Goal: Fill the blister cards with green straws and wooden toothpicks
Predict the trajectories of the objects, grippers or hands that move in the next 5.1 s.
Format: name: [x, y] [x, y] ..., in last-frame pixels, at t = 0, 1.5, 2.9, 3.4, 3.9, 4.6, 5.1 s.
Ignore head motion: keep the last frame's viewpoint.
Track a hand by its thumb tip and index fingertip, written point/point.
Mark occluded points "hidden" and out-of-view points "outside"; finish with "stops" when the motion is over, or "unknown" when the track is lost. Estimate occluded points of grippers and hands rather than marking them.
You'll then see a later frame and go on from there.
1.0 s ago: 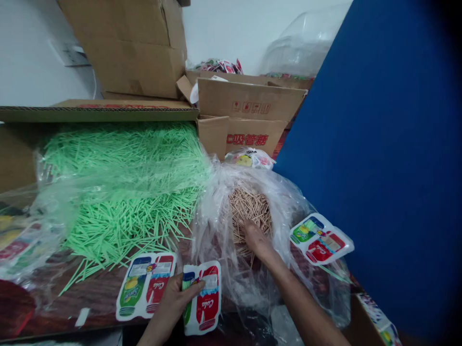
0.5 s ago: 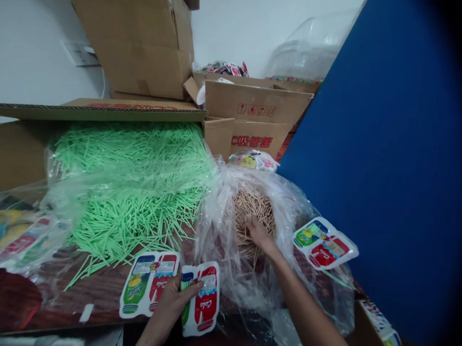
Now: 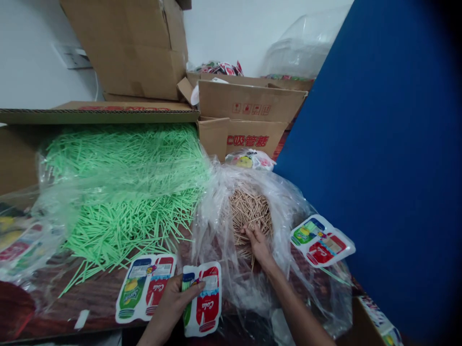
cola and lime printed blister card: [201, 299] [207, 276] [209, 269] [209, 268] [214, 266] [284, 229] [319, 239]
small bunch of wooden toothpicks: [249, 231] [217, 265] [219, 256] [219, 255] [224, 254] [300, 245] [333, 241]
left hand: [206, 284]/[204, 286] [212, 263]/[214, 260] [215, 259]/[213, 253] [213, 257]/[210, 253] [219, 260]/[219, 253] [217, 257]/[218, 246] [205, 264]/[207, 257]
right hand: [249, 227]/[247, 227] [223, 257]/[215, 240] [220, 261]/[219, 254] [221, 262]/[222, 258] [223, 261]/[222, 252] [297, 234]/[295, 233] [335, 244]/[332, 244]

